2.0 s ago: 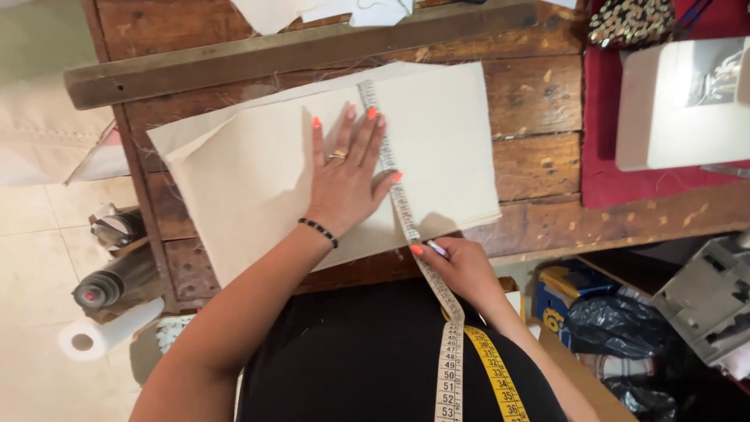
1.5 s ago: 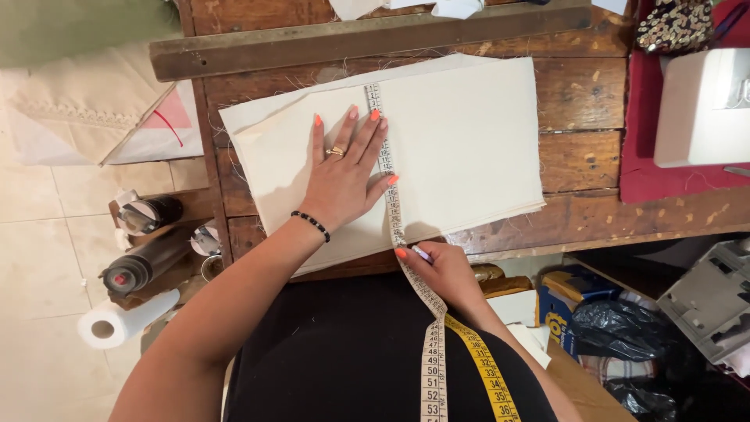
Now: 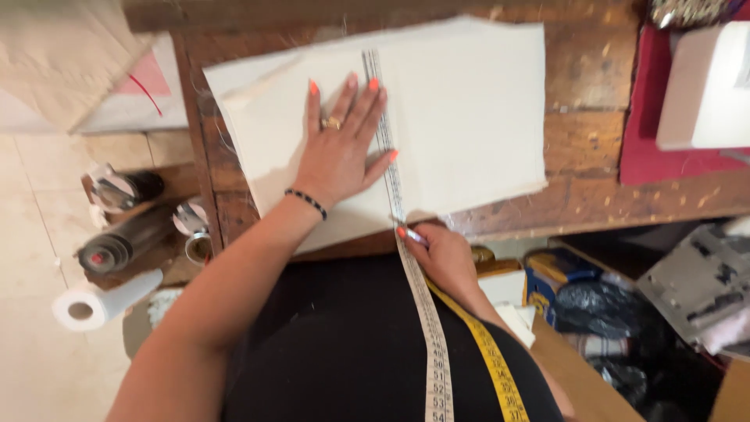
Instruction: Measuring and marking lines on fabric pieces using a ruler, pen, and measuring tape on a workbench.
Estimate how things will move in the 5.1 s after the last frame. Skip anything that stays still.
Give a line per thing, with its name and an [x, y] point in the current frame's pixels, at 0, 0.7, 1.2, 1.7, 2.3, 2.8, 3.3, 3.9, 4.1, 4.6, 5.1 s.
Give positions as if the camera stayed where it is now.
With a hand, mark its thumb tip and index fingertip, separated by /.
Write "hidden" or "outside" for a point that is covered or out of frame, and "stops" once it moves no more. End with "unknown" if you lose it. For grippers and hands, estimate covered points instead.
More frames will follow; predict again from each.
white and yellow measuring tape: [403, 244] [398, 221] [397, 217] [397, 219] [318, 235] [317, 249] stops
lilac pen: [412, 234] [426, 63] [421, 64] [426, 63] [428, 63] [334, 250] [319, 265] stops
left hand: [397, 152]/[385, 90] [393, 152]/[380, 92] [393, 149]/[381, 90] [391, 149]/[381, 90] [298, 172]/[277, 113] [295, 177]/[278, 118] [299, 182]/[280, 121] stops
right hand: [401, 234]/[419, 251] [406, 46]/[401, 45] [409, 48]/[399, 53] [419, 46]/[406, 50] [420, 46]/[410, 32] [321, 274]/[319, 268] [319, 278]/[313, 284] stops

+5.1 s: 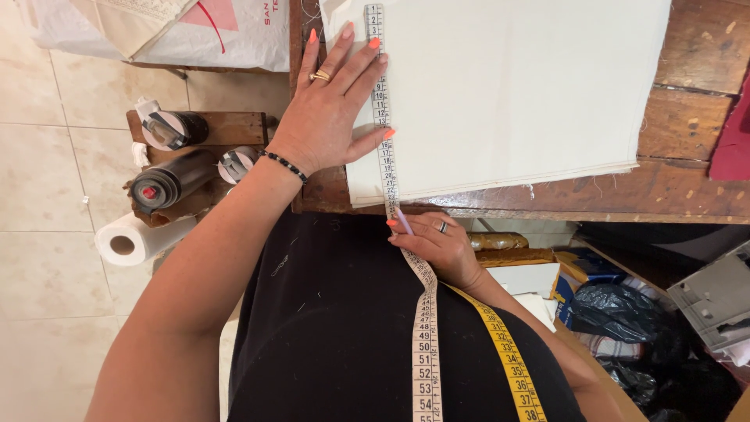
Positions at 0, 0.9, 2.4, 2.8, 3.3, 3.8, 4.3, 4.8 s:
white and yellow measuring tape: [391, 202] [390, 198] [391, 200] [390, 202] [397, 200] [437, 172] stops
lilac pen: [404, 223] [403, 219] [433, 19] [428, 20] [530, 23] outside outside [662, 14]
long wooden ruler: outside outside outside outside outside outside outside [512, 41]
left hand: [392, 129]/[384, 61] [394, 125]/[385, 51] [390, 130]/[377, 50] [387, 135]/[375, 56] [389, 127]/[392, 63] outside outside [295, 40]/[270, 25]
right hand: [397, 237]/[392, 239] [394, 236]/[391, 235] [407, 4]/[401, 2] [399, 4]/[392, 0] outside outside outside [623, 58]/[626, 15]

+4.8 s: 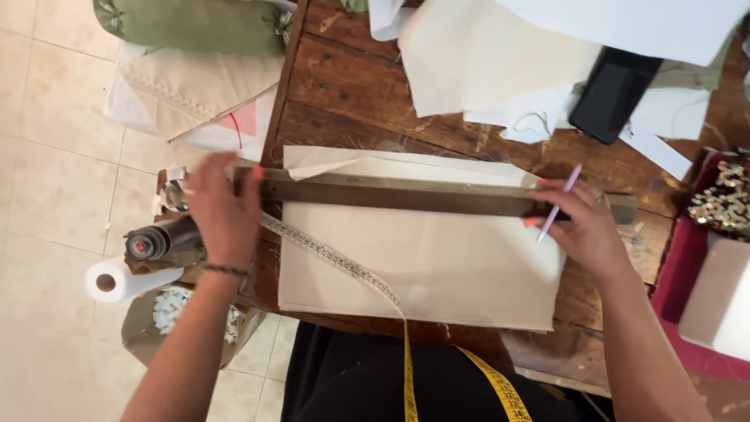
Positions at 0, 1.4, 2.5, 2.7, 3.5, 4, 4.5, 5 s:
lilac pen: [559, 203] [481, 189] [588, 202] [588, 205] [601, 214] [601, 216] [598, 213] [606, 210]
long wooden ruler: [434, 197] [425, 177] [395, 176] [393, 178] [393, 177] [423, 187] [414, 184] [399, 177]
left hand: [255, 169]/[238, 157] [372, 237]/[355, 175] [374, 238]/[352, 174] [373, 238]/[350, 176] [370, 237]/[361, 176] [372, 238]/[358, 179] [370, 239]/[358, 180] [377, 235]/[365, 175]
right hand: [531, 228]/[531, 197] [456, 197]/[456, 182] [547, 206]/[570, 190] [545, 210]/[569, 191] [561, 211]/[586, 197] [559, 210]/[587, 199] [560, 211]/[583, 198] [565, 209]/[590, 197]

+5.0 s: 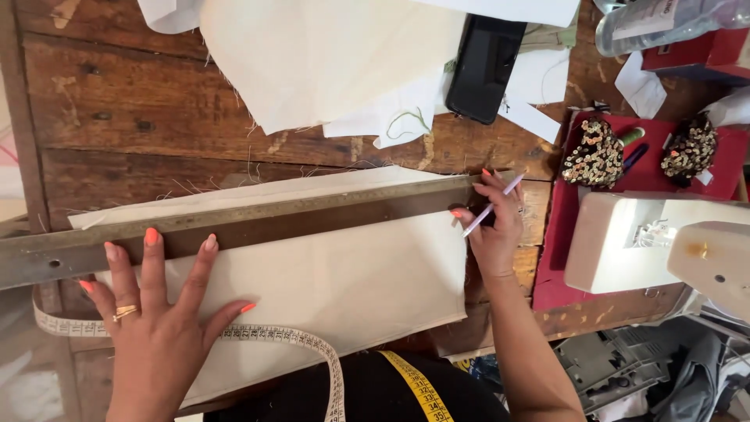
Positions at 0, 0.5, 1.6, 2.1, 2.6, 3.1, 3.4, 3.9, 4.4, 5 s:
lilac pen: [493, 204] [520, 203] [128, 220] [283, 194] [447, 171] [554, 155] [571, 132] [491, 153] [489, 141] [591, 45]
long wooden ruler: [264, 222] [252, 224] [278, 230] [269, 228] [253, 226] [264, 229] [281, 233] [269, 240] [281, 239] [313, 119]
left hand: [254, 303]/[211, 242] [251, 301]/[214, 240] [249, 301]/[211, 247] [248, 299]/[214, 245] [250, 307]/[211, 241] [251, 306]/[212, 242] [223, 285]/[203, 243] [159, 271]/[205, 237] [170, 265]/[202, 225] [174, 95]/[175, 101]
right hand: [456, 209]/[477, 191] [528, 209]/[515, 172] [115, 228]/[100, 222] [284, 200]/[278, 195] [457, 172]/[451, 168] [563, 149]/[557, 152] [536, 180]/[530, 164] [475, 220]/[479, 195] [472, 217]/[479, 185] [541, 115]/[564, 91]

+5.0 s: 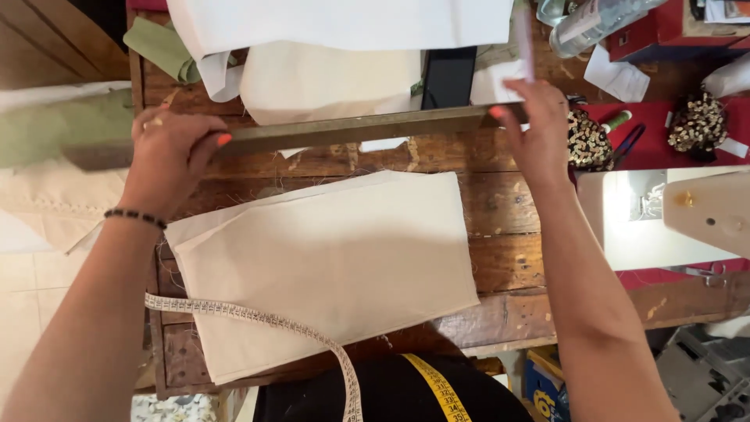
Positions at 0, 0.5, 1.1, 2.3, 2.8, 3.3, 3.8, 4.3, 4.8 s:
lilac pen: [525, 49] [526, 177] [507, 191] stops
long wooden ruler: [307, 134] [287, 140] [306, 167] stops
layered cream fabric panel: [328, 267] [328, 267] [320, 266] [349, 293] [347, 296] [348, 296] [346, 295] stops
left hand: [223, 133]/[225, 139] [218, 129]/[200, 129] [359, 340]/[364, 290] [241, 283]/[225, 248] [207, 231]/[193, 237] [203, 242]/[192, 228] [209, 232]/[168, 250] [210, 233]/[186, 253] [211, 239]/[209, 225]
right hand: [494, 109]/[503, 85] [511, 212]/[508, 196] [474, 269]/[481, 251] [457, 339]/[465, 329] [462, 312]/[468, 308] [462, 311]/[469, 304] [464, 311]/[470, 305] [463, 311]/[469, 303] [457, 309]/[469, 301]

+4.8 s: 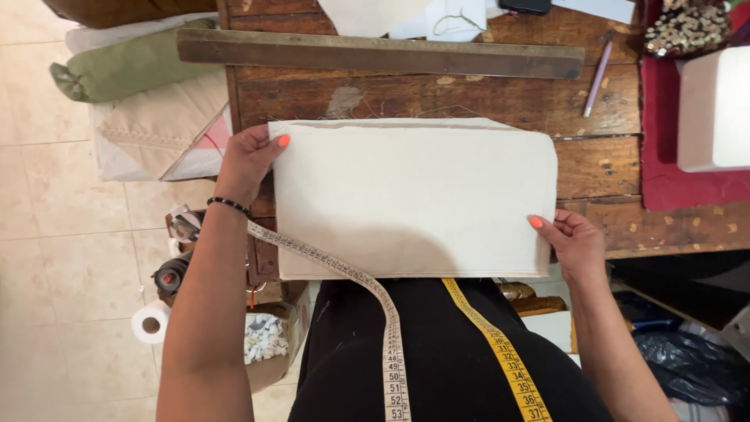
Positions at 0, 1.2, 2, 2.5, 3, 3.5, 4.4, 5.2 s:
layered cream fabric panel: [412, 202] [408, 194] [398, 192] [398, 191] [401, 194] [402, 198] [406, 195] [405, 190]
left hand: [294, 140]/[290, 129] [287, 129]/[280, 131] stops
right hand: [532, 220]/[544, 214] [538, 222]/[548, 213] [525, 242]/[560, 218] [527, 263]/[530, 275] [532, 270]/[533, 269] [532, 263]/[531, 261] [540, 130]/[549, 116] [562, 121]/[568, 109]

